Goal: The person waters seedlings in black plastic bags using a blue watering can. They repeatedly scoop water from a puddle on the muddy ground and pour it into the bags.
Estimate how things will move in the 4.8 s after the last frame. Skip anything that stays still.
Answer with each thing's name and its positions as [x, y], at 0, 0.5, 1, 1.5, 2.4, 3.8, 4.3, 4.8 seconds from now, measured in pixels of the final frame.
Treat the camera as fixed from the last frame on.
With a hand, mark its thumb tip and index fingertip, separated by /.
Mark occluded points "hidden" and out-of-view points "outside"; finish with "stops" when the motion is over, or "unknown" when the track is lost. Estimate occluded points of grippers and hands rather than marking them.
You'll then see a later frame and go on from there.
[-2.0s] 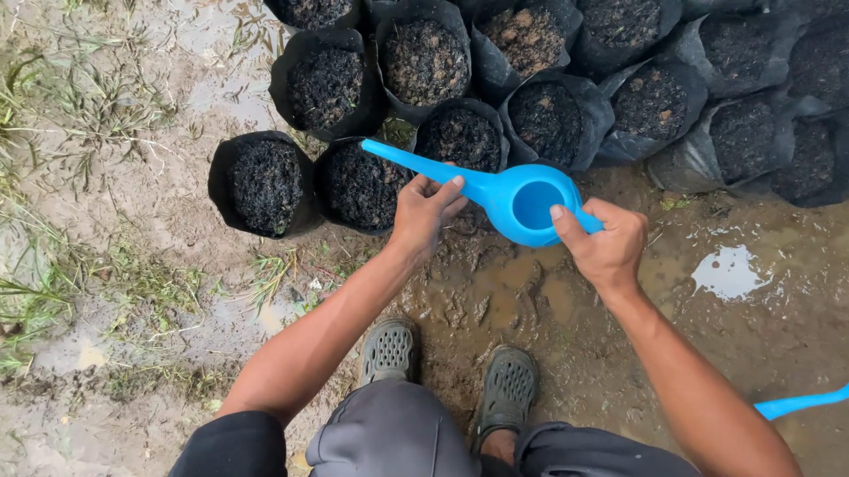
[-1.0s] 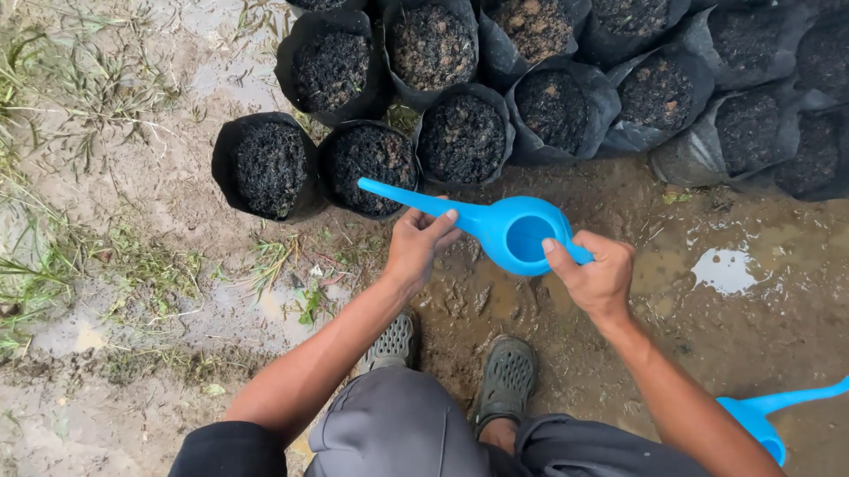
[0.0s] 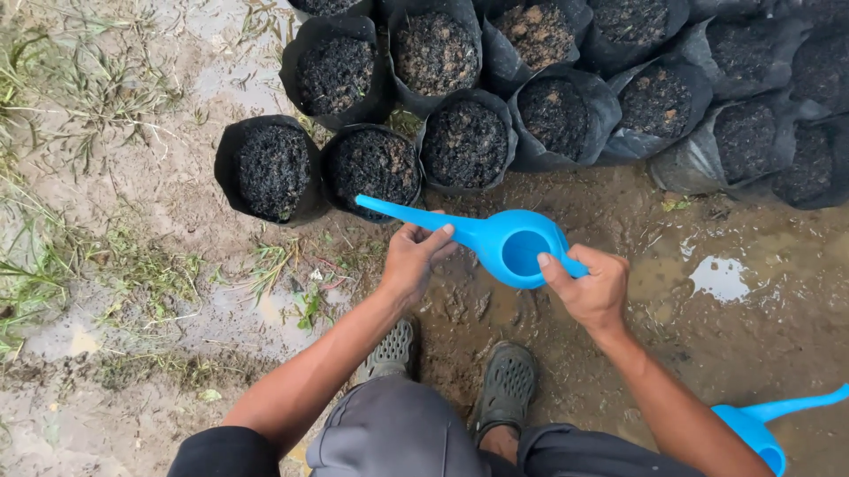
blue plastic watering can: [509, 246] [504, 218] [510, 206] [500, 200] [500, 248] [561, 260] [564, 231] [552, 203]
left hand: [456, 227]/[446, 217] [447, 198]/[437, 187] [451, 182]/[442, 173] [442, 178]/[433, 167] [443, 231]/[433, 220] [512, 228]/[500, 217] [509, 200]/[498, 200] [495, 173]/[483, 178]
right hand: [543, 252]/[579, 288] [539, 222]/[576, 260] [544, 207]/[578, 250] [534, 201]/[569, 245] [531, 252]/[568, 289] [605, 272]/[627, 314] [608, 239]/[630, 282] [593, 207]/[621, 250]

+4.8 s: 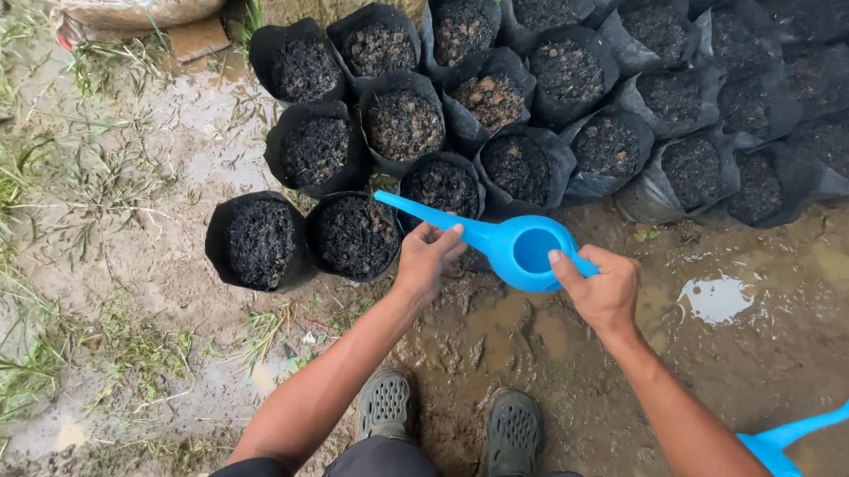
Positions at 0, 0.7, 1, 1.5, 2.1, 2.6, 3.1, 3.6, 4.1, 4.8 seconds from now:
blue plastic watering can: [520, 250] [511, 252] [524, 269] [538, 302] [517, 273] [490, 242] [500, 268] [518, 302] [500, 306] [491, 247]
left hand: [465, 228]/[456, 233] [455, 230]/[449, 231] [465, 250]/[458, 251] [484, 280]/[476, 275] [457, 252]/[451, 254] [426, 222]/[423, 218] [439, 250]/[433, 245] [460, 282]/[455, 280] [442, 289]/[435, 284] [419, 219]/[412, 229]
right hand: [556, 252]/[588, 289] [545, 249]/[582, 290] [559, 272]/[592, 309] [578, 307]/[610, 345] [552, 275]/[585, 310] [519, 238]/[562, 274] [530, 269]/[568, 303] [549, 304]/[582, 342] [527, 310]/[563, 343] [536, 241]/[570, 279]

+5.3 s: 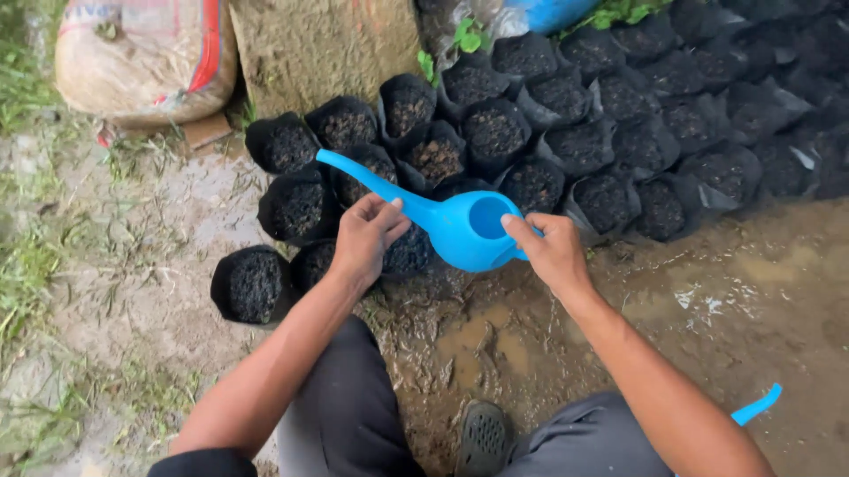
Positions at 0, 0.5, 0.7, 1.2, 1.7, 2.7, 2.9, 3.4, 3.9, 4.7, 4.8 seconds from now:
blue plastic watering can: [466, 229] [504, 249] [504, 260] [501, 266] [507, 255] [516, 252] [517, 249] [521, 259] [520, 261] [512, 250] [510, 248]
left hand: [403, 197]/[399, 201] [454, 223]/[446, 228] [457, 235]/[451, 243] [470, 247]/[458, 246] [479, 236]/[463, 237] [484, 231]/[474, 241] [485, 228]/[474, 237] [487, 238]/[476, 244] [484, 241]/[474, 246] [479, 232]/[471, 238] [477, 231]/[471, 238]
right hand: [506, 221]/[528, 252] [537, 247]/[558, 276] [535, 260]/[558, 286] [527, 275]/[549, 294] [532, 263]/[557, 284] [544, 260]/[568, 284] [546, 255]/[571, 279] [548, 263]/[573, 286] [545, 263]/[567, 286] [536, 246]/[559, 267] [535, 244]/[559, 263]

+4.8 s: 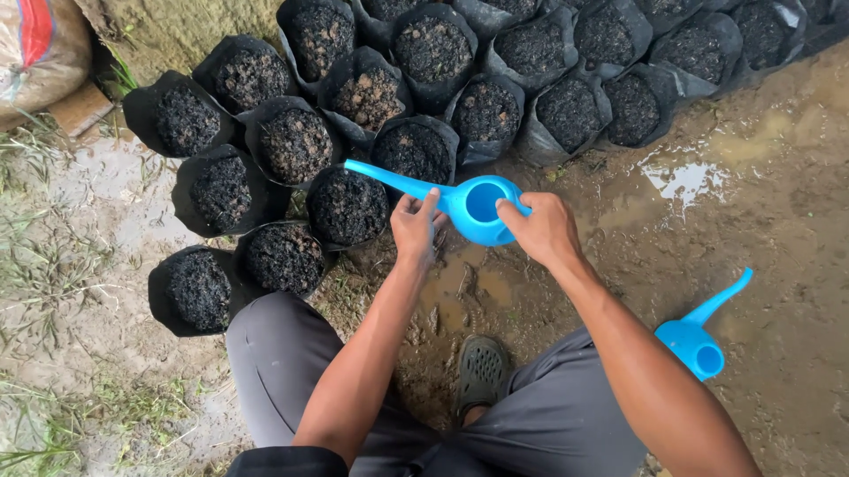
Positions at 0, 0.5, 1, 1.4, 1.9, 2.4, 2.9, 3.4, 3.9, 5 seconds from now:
blue plastic watering can: [478, 208] [462, 208] [453, 211] [451, 218] [453, 229] [466, 240] [477, 246] [478, 231] [486, 231] [501, 226]
left hand: [437, 191]/[432, 197] [420, 196]/[415, 200] [411, 202]/[407, 206] [407, 209]/[404, 214] [409, 223]/[407, 228] [421, 232]/[417, 239] [432, 240]/[426, 247] [430, 220]/[425, 228] [438, 222]/[433, 229] [450, 214]/[444, 220]
right hand: [504, 203]/[534, 223] [488, 205]/[518, 223] [478, 203]/[506, 222] [474, 212]/[507, 228] [472, 218]/[503, 235] [489, 231]/[519, 248] [503, 237]/[535, 252] [501, 224]/[532, 242] [513, 224]/[542, 242] [530, 221]/[561, 242]

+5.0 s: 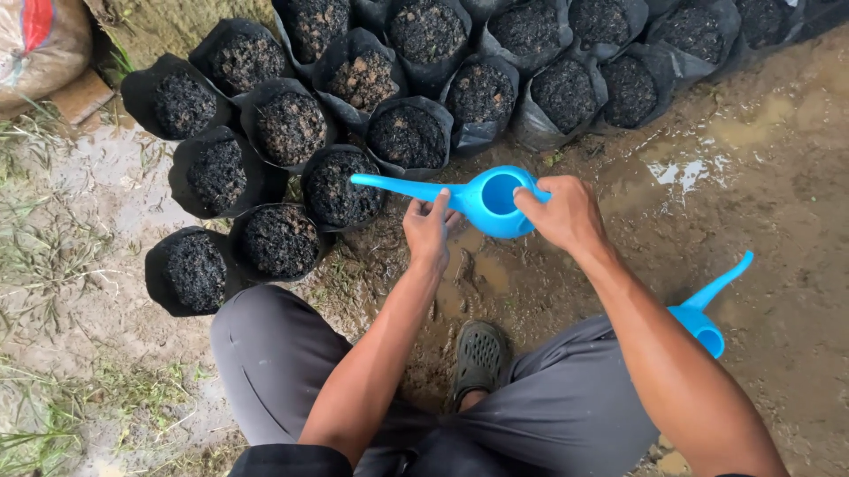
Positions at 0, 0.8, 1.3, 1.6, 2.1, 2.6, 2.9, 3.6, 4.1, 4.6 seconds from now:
blue plastic watering can: [495, 201] [499, 218] [513, 218] [516, 210] [513, 192] [496, 177] [485, 173] [461, 170] [459, 169] [474, 171]
left hand: [444, 192]/[439, 200] [452, 214]/[446, 222] [466, 212]/[459, 223] [469, 201]/[462, 211] [467, 180]/[462, 190] [449, 169]/[445, 179] [440, 165]/[436, 176] [414, 164]/[414, 173] [411, 164]/[411, 172] [427, 163]/[426, 173]
right hand: [523, 194]/[553, 214] [526, 204]/[556, 219] [542, 206]/[571, 221] [547, 199]/[578, 214] [544, 186]/[570, 205] [526, 171]/[550, 190] [514, 165]/[540, 185] [488, 163]/[518, 181] [481, 161]/[514, 180] [498, 162]/[530, 181]

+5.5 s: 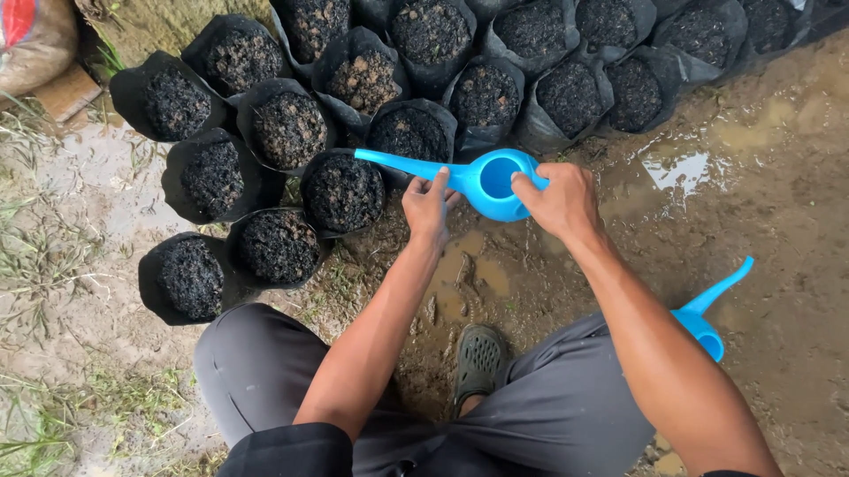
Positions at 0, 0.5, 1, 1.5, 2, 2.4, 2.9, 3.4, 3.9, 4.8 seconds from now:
blue plastic watering can: [496, 183] [500, 185] [510, 190] [518, 199] [520, 211] [519, 216] [507, 205] [497, 184] [476, 172] [493, 196]
left hand: [444, 173]/[439, 180] [448, 174]/[443, 181] [459, 180]/[454, 187] [465, 190]/[460, 198] [467, 203]/[461, 211] [465, 209]/[459, 217] [454, 198]/[449, 206] [447, 177]/[442, 186] [426, 163]/[420, 170] [442, 190]/[435, 197]
right hand: [521, 175]/[554, 196] [526, 177]/[561, 199] [537, 182]/[570, 206] [548, 191]/[581, 213] [550, 201]/[584, 219] [550, 206]/[582, 220] [537, 196]/[569, 212] [524, 175]/[554, 195] [500, 164]/[529, 183] [517, 188]/[551, 205]

